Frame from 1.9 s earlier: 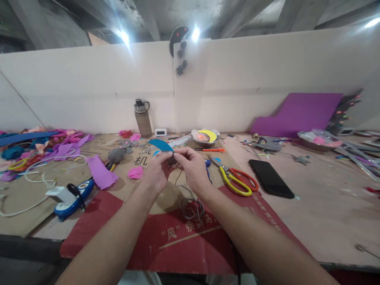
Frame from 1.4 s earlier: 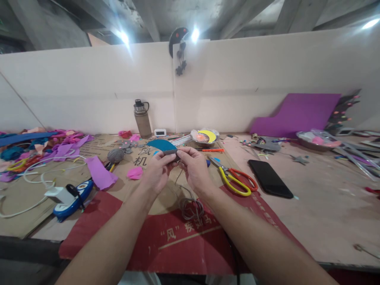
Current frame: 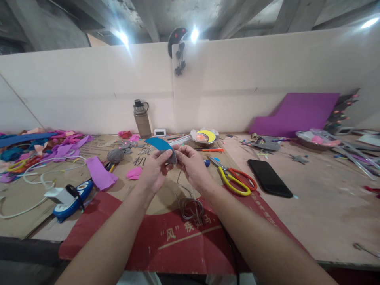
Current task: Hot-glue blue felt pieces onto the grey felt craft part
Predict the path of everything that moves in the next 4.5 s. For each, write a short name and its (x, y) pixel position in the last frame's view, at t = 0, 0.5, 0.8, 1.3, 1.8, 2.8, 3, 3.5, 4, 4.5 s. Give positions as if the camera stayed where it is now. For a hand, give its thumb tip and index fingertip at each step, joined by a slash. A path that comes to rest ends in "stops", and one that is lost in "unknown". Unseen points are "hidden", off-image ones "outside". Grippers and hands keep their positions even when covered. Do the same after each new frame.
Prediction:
blue and grey felt crescent with string: (163, 147) (159, 145) (163, 146) (161, 146) (161, 146) (167, 143) (170, 145) (179, 145) (181, 143) (176, 146)
left hand: (173, 150)/(174, 148) (171, 149)/(169, 151) (173, 152)/(171, 152) (174, 151)/(172, 153) (169, 149)/(168, 149) (172, 149)/(166, 146) (171, 150)/(169, 148) (175, 151)/(177, 148) (177, 146)/(174, 146) (172, 152)/(171, 150)
right hand: (174, 151)/(176, 154) (179, 149)/(179, 146) (175, 151)/(174, 152) (181, 149)/(180, 151) (176, 148)/(172, 145) (175, 150)/(173, 153) (175, 150)/(175, 152) (177, 149)/(177, 153) (179, 147)/(179, 150) (178, 147)/(179, 154)

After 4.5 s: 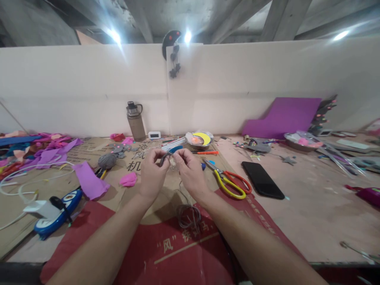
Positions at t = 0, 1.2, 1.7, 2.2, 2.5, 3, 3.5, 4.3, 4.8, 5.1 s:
blue and grey felt crescent with string: (172, 151) (170, 147) (161, 150) (157, 150) (154, 150) (140, 148) (139, 145) (144, 156) (136, 167) (136, 167)
blue hot glue gun: (203, 165) (203, 165) (203, 165) (203, 165) (203, 165) (203, 165) (194, 164) (197, 155) (198, 157) (198, 158)
left hand: (168, 157)/(166, 155) (170, 163)/(168, 152) (169, 158)/(165, 157) (167, 155)/(164, 154) (164, 156)/(161, 154) (154, 152)/(151, 151) (148, 148)/(145, 148) (152, 156)/(146, 154) (153, 162)/(145, 159) (152, 161)/(146, 158)
right hand: (174, 153)/(175, 160) (173, 155)/(176, 162) (173, 159)/(172, 162) (173, 157)/(173, 162) (171, 156)/(170, 167) (194, 166)/(192, 176) (196, 172)/(196, 174) (195, 170)/(194, 162) unknown

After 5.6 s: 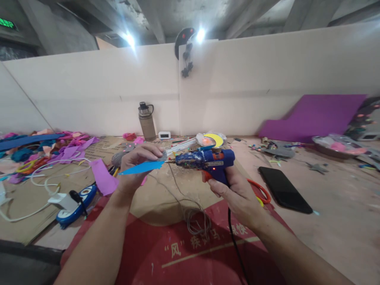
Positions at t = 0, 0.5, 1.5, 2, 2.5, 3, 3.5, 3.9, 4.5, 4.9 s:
blue and grey felt crescent with string: (145, 167) (146, 167) (145, 166) (144, 164) (144, 164) (156, 147) (163, 149) (164, 150) (169, 151) (171, 152)
blue hot glue gun: (211, 162) (212, 161) (216, 161) (215, 163) (214, 163) (206, 159) (213, 171) stops
left hand: (161, 164)/(156, 160) (161, 165)/(157, 161) (160, 166)/(157, 160) (159, 164)/(156, 160) (161, 163)/(156, 159) (165, 151)/(162, 153) (173, 155)/(170, 155) (174, 155)/(170, 156) stops
right hand: (210, 177)/(205, 169) (210, 177)/(204, 167) (213, 177)/(206, 164) (212, 177)/(206, 161) (211, 179)/(206, 163) (204, 165)/(205, 168) (198, 159)/(201, 162) (180, 159)/(184, 157) (184, 153)/(184, 159) (182, 154)/(183, 162)

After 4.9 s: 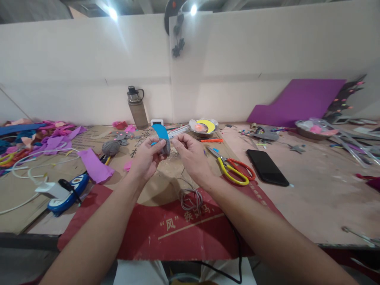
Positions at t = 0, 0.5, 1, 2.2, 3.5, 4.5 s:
blue and grey felt crescent with string: (162, 136) (164, 137) (169, 138) (173, 137) (174, 137) (178, 139)
left hand: (167, 140)/(160, 141) (164, 138)/(161, 142) (169, 143)/(168, 143) (169, 140)/(163, 142) (166, 142)/(163, 144) (173, 145)/(168, 146)
right hand: (173, 138)/(175, 145) (172, 139)/(173, 145) (170, 140)/(171, 146) (169, 142)/(169, 147) (177, 140)/(180, 142) (177, 141)/(184, 148)

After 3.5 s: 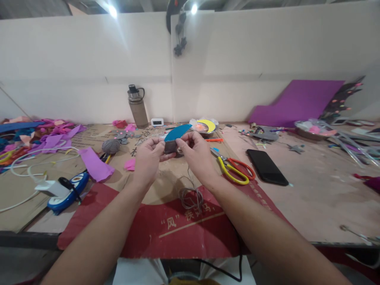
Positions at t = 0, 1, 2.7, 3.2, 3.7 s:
blue and grey felt crescent with string: (176, 136) (180, 138) (142, 123) (155, 127) (158, 130)
blue hot glue gun: (203, 155) (203, 155) (203, 155) (198, 147) (195, 144)
left hand: (167, 141)/(164, 143) (175, 144)/(169, 145) (141, 128)/(138, 130) (154, 132)/(151, 132) (158, 133)/(154, 135)
right hand: (179, 139)/(182, 141) (178, 140)/(185, 147) (194, 148)/(195, 157) (195, 153)/(196, 149) (188, 153)/(187, 144)

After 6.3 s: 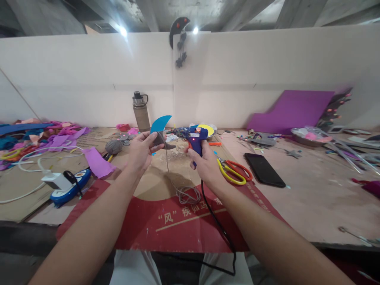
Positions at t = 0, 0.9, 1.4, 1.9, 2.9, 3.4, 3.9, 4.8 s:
blue and grey felt crescent with string: (160, 128) (164, 131) (168, 133) (170, 133) (170, 141) (173, 139) (171, 137) (161, 136)
blue hot glue gun: (195, 137) (203, 155) stops
left hand: (158, 132)/(156, 134) (160, 136)/(157, 135) (165, 136)/(164, 135) (165, 137)/(165, 137) (169, 139)/(168, 141) (174, 142)/(176, 144) (176, 143)/(175, 146) (162, 137)/(159, 140)
right hand: (189, 149)/(190, 140) (163, 142)/(168, 138) (174, 136)/(174, 138) (175, 135)/(173, 139) (173, 140)/(171, 142) (175, 139)/(174, 142) (176, 141)/(174, 144) (173, 144)/(172, 147)

